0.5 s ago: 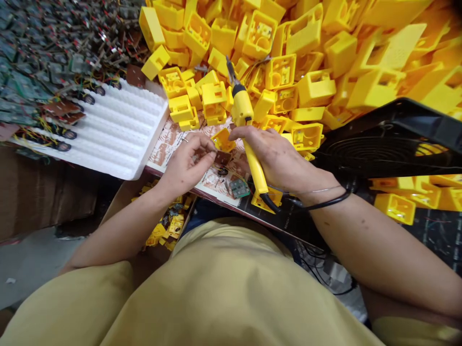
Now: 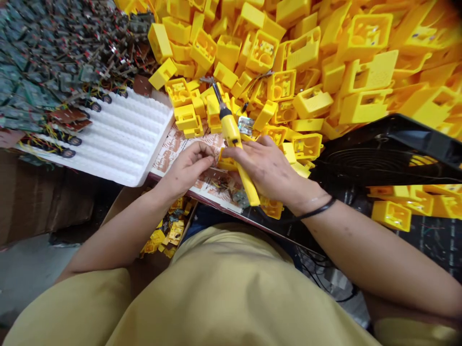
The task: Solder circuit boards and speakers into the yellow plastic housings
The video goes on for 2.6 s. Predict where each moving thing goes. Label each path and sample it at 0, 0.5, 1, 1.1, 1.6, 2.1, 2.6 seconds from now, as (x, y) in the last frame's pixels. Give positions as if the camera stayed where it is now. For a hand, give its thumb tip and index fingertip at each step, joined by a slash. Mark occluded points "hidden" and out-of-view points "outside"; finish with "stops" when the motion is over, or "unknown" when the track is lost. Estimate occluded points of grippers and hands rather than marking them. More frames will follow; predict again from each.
yellow soldering gun: (233, 142) (252, 165) (276, 165) (283, 163) (292, 162) (277, 169) (296, 165)
yellow plastic housing: (228, 160) (240, 180) (249, 180) stops
green circuit board: (242, 199) (238, 212) (235, 206) stops
left hand: (216, 161)/(211, 159) (229, 174)/(231, 173) (238, 181)/(244, 177) (242, 184)/(245, 178) (246, 184)/(244, 176) (245, 183)/(244, 178) (236, 186)/(237, 174)
right hand: (235, 162)/(222, 156) (237, 194)/(236, 170) (248, 185)/(256, 170) (248, 183)/(259, 169) (264, 180)/(270, 166) (256, 189)/(254, 177) (267, 183)/(269, 174)

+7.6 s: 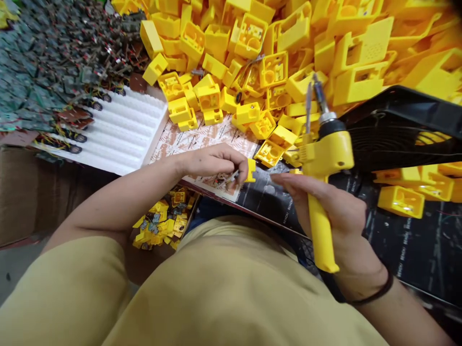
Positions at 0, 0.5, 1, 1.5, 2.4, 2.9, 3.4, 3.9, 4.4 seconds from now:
yellow soldering gun: (321, 173) (269, 162) (263, 183) (287, 174) (325, 198) (317, 213) (310, 227) (316, 224) (312, 220)
yellow plastic housing: (249, 171) (244, 177) (240, 198) (253, 190) (248, 186) stops
green circuit board: hidden (219, 176) (231, 177) hidden hidden hidden hidden hidden hidden
left hand: (230, 177)/(238, 187) (219, 163)/(227, 173) (230, 181)/(228, 169) (228, 171)/(237, 171) (234, 174)/(234, 178) (238, 177)/(234, 181) stops
right hand: (279, 191)/(279, 179) (243, 188)/(247, 176) (245, 211)/(245, 193) (255, 205)/(262, 185) (283, 215)/(294, 211) unknown

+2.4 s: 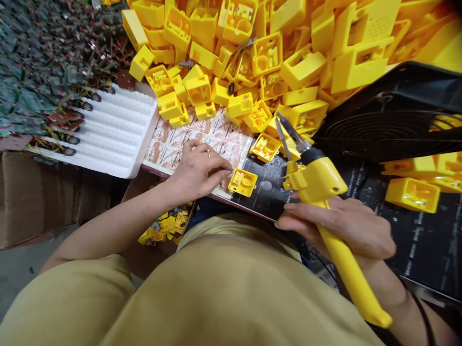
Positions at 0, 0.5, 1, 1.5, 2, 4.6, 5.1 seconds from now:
yellow soldering gun: (320, 195) (312, 212) (305, 226) (310, 223) (306, 220) hidden (320, 185)
yellow plastic housing: hidden hidden hidden hidden hidden (183, 109) (236, 155)
brown-backed circuit board: hidden hidden hidden hidden hidden (177, 134) (226, 185)
left hand: (227, 171)/(227, 175) (231, 174)/(228, 178) (233, 176)/(228, 177) (232, 176)/(228, 177) (233, 176)/(227, 177) (174, 114)/(179, 109) (214, 149)/(232, 150)

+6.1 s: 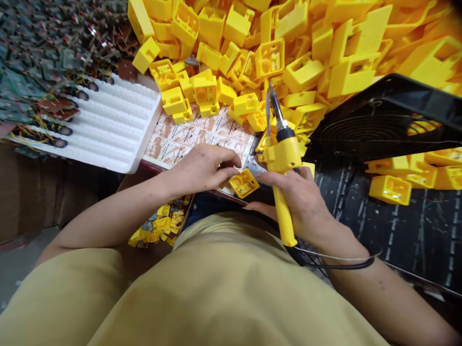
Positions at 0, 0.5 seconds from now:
yellow plastic housing: (244, 183) (243, 193)
right hand: (247, 201)/(254, 178) (254, 191)/(254, 182)

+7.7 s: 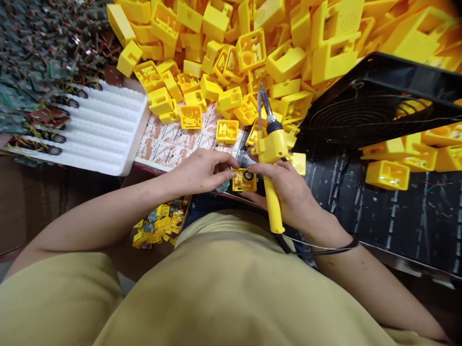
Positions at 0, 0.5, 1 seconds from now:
yellow soldering gun: (271, 160) (317, 181) hidden
left hand: (232, 173)/(237, 168) (231, 172)/(230, 174) (233, 174)/(229, 175)
right hand: (245, 191)/(250, 172) (273, 204)/(283, 191) unknown

